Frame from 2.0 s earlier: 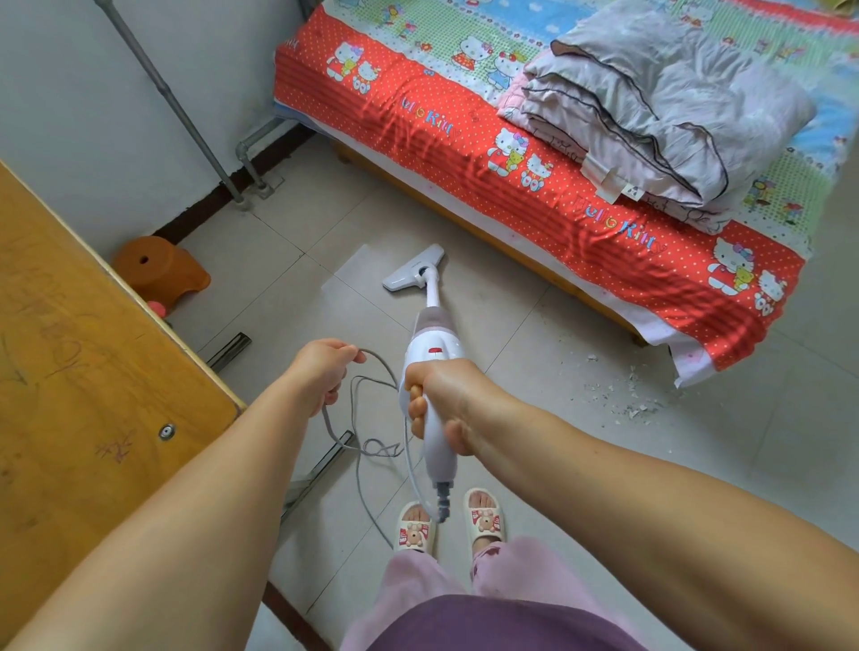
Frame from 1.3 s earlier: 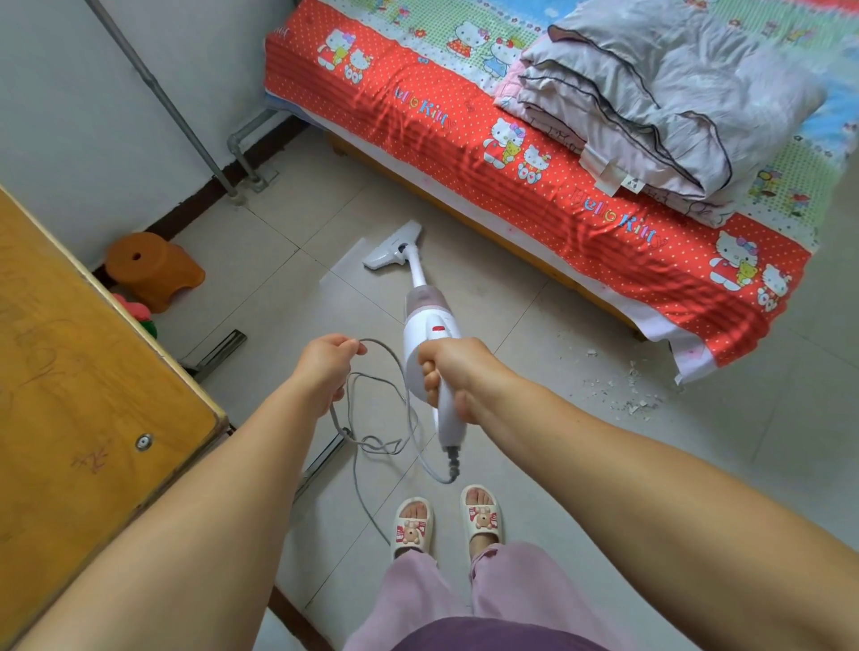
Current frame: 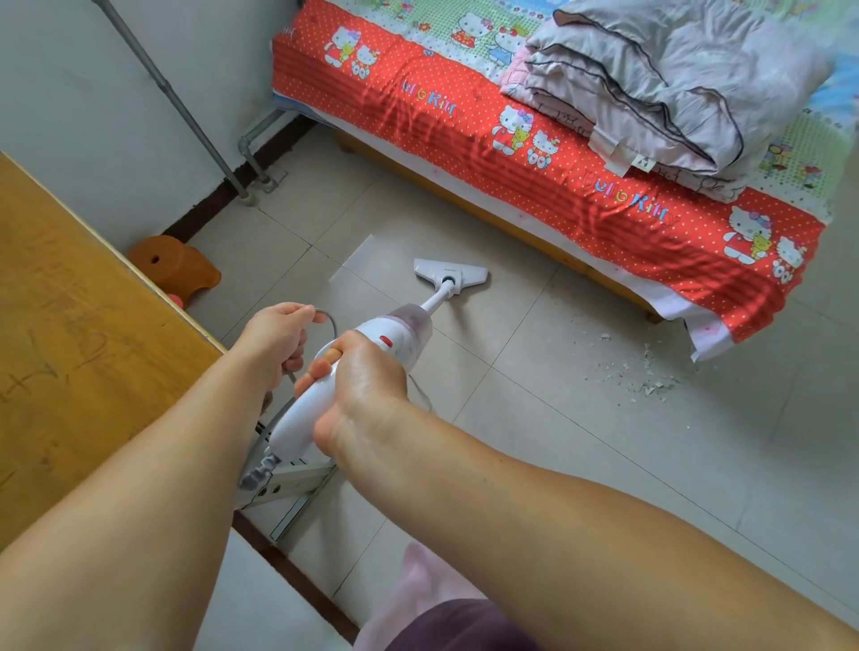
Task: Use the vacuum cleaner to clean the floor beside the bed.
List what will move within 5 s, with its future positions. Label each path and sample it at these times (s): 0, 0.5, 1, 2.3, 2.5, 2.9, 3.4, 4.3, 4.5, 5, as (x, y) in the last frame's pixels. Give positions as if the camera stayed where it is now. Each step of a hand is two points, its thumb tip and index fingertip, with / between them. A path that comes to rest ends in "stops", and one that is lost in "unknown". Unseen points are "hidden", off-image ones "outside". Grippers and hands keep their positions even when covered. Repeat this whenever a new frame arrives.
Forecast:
white stick vacuum cleaner: (389, 342) (367, 362) (358, 390) (456, 305) (473, 290) (488, 272) (520, 267) (515, 295) (510, 301) (484, 336)
grey power cord: (311, 314) (311, 316) (302, 323) (334, 301) (340, 300) (348, 321) (325, 321) (366, 268) (343, 281) (325, 267)
left hand: (308, 306)/(325, 319) (304, 309)/(321, 323) (302, 317)/(315, 333) (330, 302)/(343, 314) (341, 304)/(352, 312) (354, 324)/(370, 322) (324, 315)/(336, 341) (367, 276)/(383, 270) (342, 302)/(359, 304) (335, 267)/(347, 296)
right hand: (320, 357)/(327, 357) (311, 372)/(319, 367) (284, 390)/(281, 403) (401, 298)/(418, 308) (418, 281)/(425, 285) (460, 259)/(474, 262) (496, 256)/(514, 253) (464, 284)/(477, 288) (454, 285)/(471, 291) (419, 300)/(429, 306)

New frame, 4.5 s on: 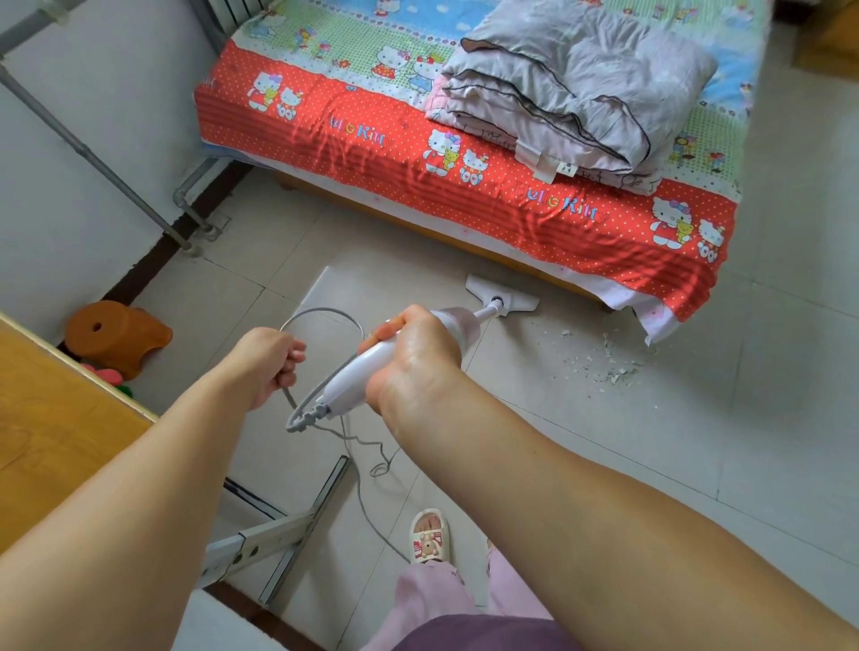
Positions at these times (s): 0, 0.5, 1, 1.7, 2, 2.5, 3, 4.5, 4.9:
white stick vacuum cleaner: (436, 336) (409, 379) (425, 343) (476, 309) (478, 334) (457, 374) (432, 416) (460, 400) (484, 399)
grey power cord: (282, 333) (259, 322) (258, 327) (282, 344) (276, 331) (289, 348) (255, 367) (293, 367) (317, 357)
left hand: (284, 354)/(301, 353) (269, 321)/(287, 348) (271, 351)/(271, 352) (296, 338)/(311, 369) (286, 346)/(300, 350) (308, 347)/(321, 379) (259, 384)/(271, 392) (306, 369)/(296, 382) (311, 357)/(321, 368)
right hand: (381, 328)/(395, 333) (343, 352)/(347, 361) (374, 311)/(386, 319) (446, 296)/(448, 298) (441, 320)/(442, 325) (411, 346)/(423, 359) (401, 388)/(418, 395) (412, 385)/(427, 398) (473, 399)/(487, 410)

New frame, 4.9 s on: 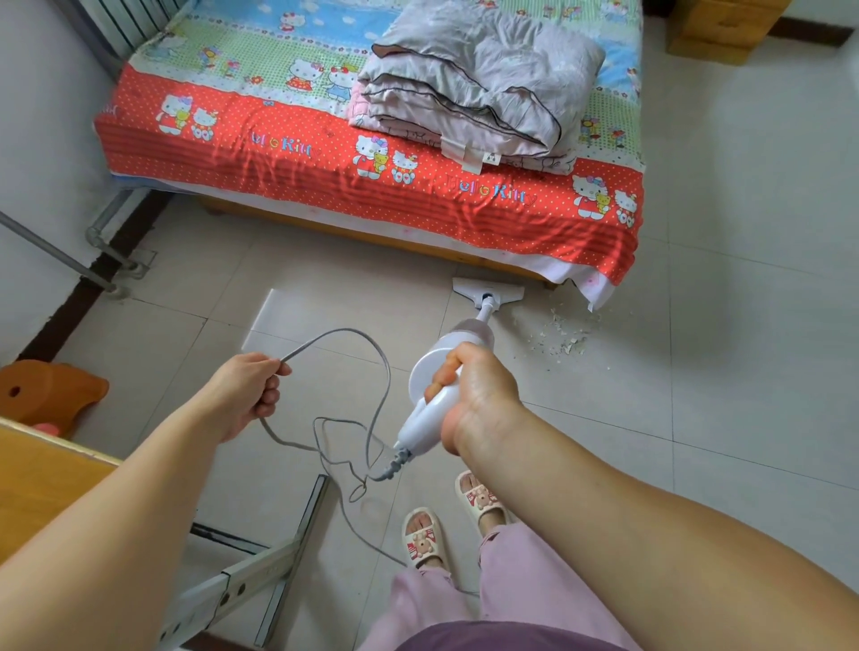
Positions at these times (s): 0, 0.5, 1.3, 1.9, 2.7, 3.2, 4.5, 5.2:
white stick vacuum cleaner: (451, 365) (474, 383) (540, 446) (608, 533) (671, 521) (631, 475) (553, 382) (549, 353)
grey power cord: (279, 364) (319, 360) (372, 391) (381, 444) (414, 437) (392, 404) (373, 337) (370, 347)
left hand: (272, 365)/(285, 374) (314, 358)/(328, 369) (369, 387)/(381, 404) (380, 437)/(394, 456) (410, 430)/(424, 449) (386, 401)/(400, 416) (365, 333)/(378, 349) (361, 348)/(374, 359)
right hand: (440, 369)/(455, 373) (466, 402)/(482, 407) (488, 449)/(518, 470) (521, 542)/(565, 583) (593, 499)/(677, 561) (573, 488)/(612, 503) (520, 375)/(548, 389) (522, 346)/(541, 353)

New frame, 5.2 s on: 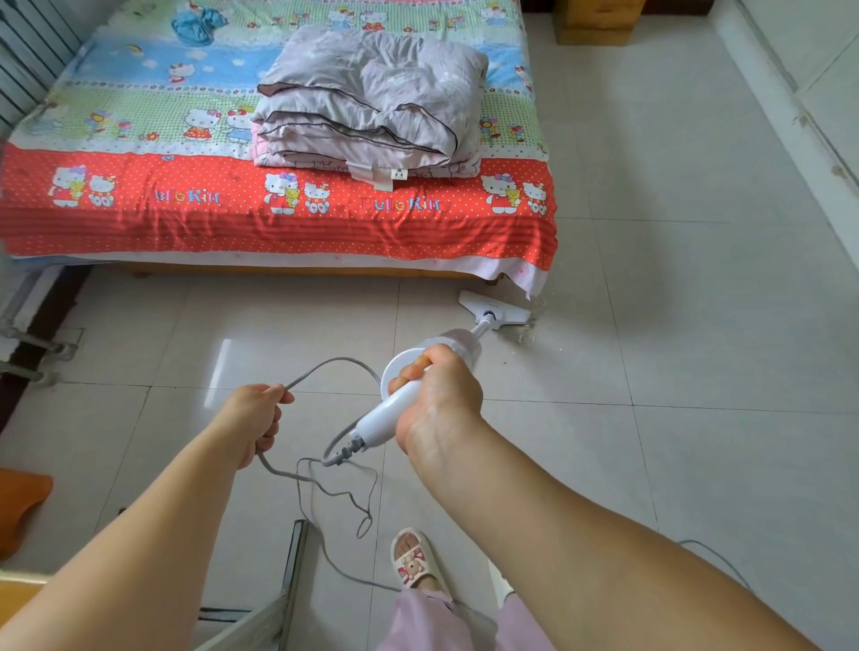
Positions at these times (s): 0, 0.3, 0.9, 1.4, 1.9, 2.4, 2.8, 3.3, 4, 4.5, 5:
white stick vacuum cleaner: (432, 366) (453, 363) (530, 391) (586, 426) (587, 483) (504, 502) (472, 455) (524, 402) (688, 347) (740, 357) (740, 309)
grey power cord: (283, 391) (294, 395) (355, 397) (378, 425) (363, 428) (341, 381) (357, 354) (387, 345) (503, 333) (546, 329) (555, 293)
left hand: (275, 394)/(289, 402) (286, 399)/(300, 407) (347, 397)/(363, 408) (370, 427)/(387, 439) (354, 427)/(371, 442) (335, 375)/(345, 395) (352, 351)/(360, 370) (381, 343)/(390, 360) (493, 335)/(508, 345) (537, 330)/(552, 342) (544, 297)/(560, 305)
right hand: (410, 364)/(420, 369) (434, 364)/(444, 371) (505, 412)/(518, 414) (533, 441)/(561, 448) (507, 490)/(534, 509) (413, 493)/(436, 524) (439, 427)/(456, 453) (495, 397)/(513, 398) (665, 365)/(681, 359) (739, 376)/(753, 374) (739, 317)/(751, 304)

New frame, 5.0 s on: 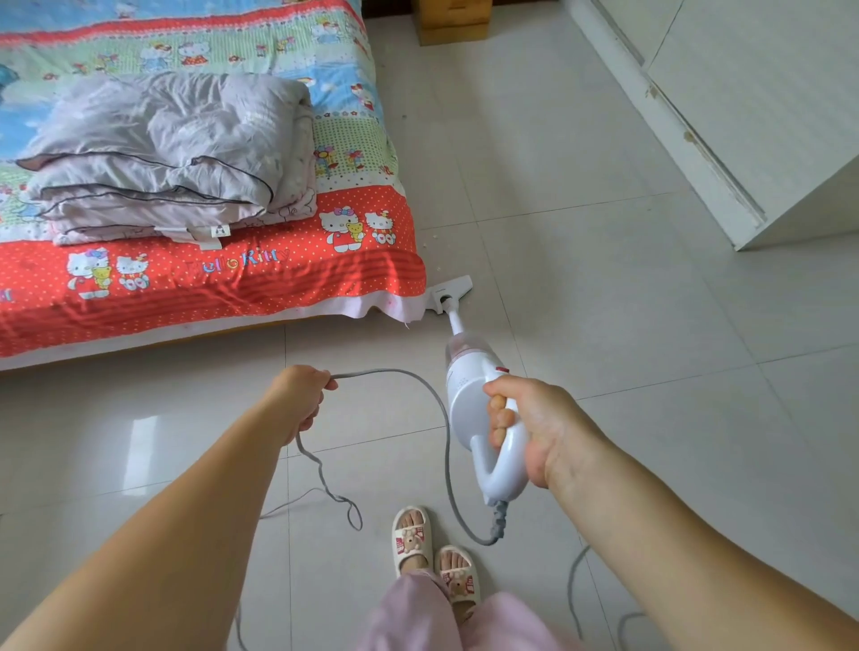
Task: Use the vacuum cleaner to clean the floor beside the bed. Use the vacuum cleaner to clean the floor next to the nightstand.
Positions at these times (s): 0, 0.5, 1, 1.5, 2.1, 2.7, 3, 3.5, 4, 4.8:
white stick vacuum cleaner: (478, 387) (466, 340) (508, 411) (575, 485) (553, 423) (542, 331) (587, 284) (651, 224) (659, 192) (669, 141)
grey power cord: (329, 377) (333, 331) (362, 357) (409, 382) (387, 375) (390, 333) (425, 298) (503, 271) (526, 239) (540, 208)
left hand: (319, 383)/(334, 391) (322, 336)/(335, 343) (352, 358)/(365, 369) (400, 381)/(409, 395) (380, 370)/(388, 386) (382, 341)/(393, 351) (422, 303)/(432, 313) (502, 275)/(509, 282) (525, 241)/(532, 249) (536, 216)/(543, 214)
right hand: (481, 395)/(485, 382) (469, 361)/(472, 353) (516, 450)/(523, 453) (583, 520)/(591, 521) (569, 459)/(576, 459) (548, 367)/(551, 362) (598, 317)/(599, 311) (671, 255)/(666, 257) (694, 210)/(672, 222) (703, 158)/(684, 162)

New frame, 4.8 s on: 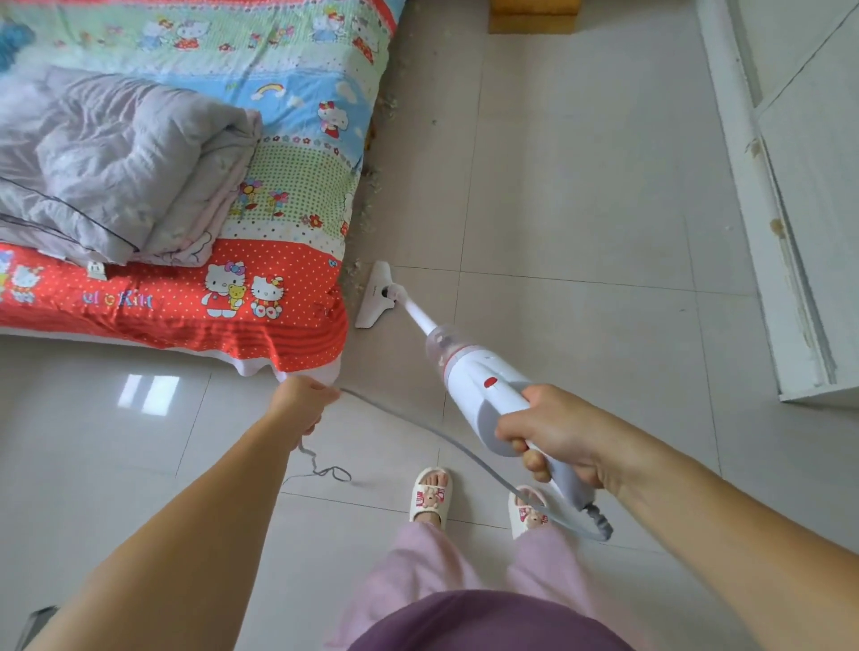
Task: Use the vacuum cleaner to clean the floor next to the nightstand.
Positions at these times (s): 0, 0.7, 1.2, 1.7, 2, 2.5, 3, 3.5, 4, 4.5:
white stick vacuum cleaner: (482, 384) (535, 372) (479, 367) (447, 373) (419, 364) (386, 352) (359, 331) (346, 304) (333, 281) (353, 246)
grey power cord: (336, 389) (342, 394) (296, 411) (281, 393) (281, 387) (271, 383) (264, 387) (250, 365) (228, 340) (253, 311)
left hand: (335, 394)/(322, 406) (336, 391)/(336, 411) (303, 413)/(324, 419) (288, 391)/(306, 395) (281, 392)/(305, 397) (272, 390)/(294, 392) (263, 398)/(286, 398) (252, 379)/(273, 378) (233, 351)/(252, 351) (257, 322)/(277, 324)
right hand: (506, 439)/(496, 422) (557, 414)/(556, 407) (485, 391)/(491, 379) (454, 387)/(462, 375) (427, 373)/(442, 366) (403, 355)/(422, 348) (382, 333)/(402, 333) (367, 304)/(384, 305) (350, 288)/(365, 288) (366, 252)/(382, 249)

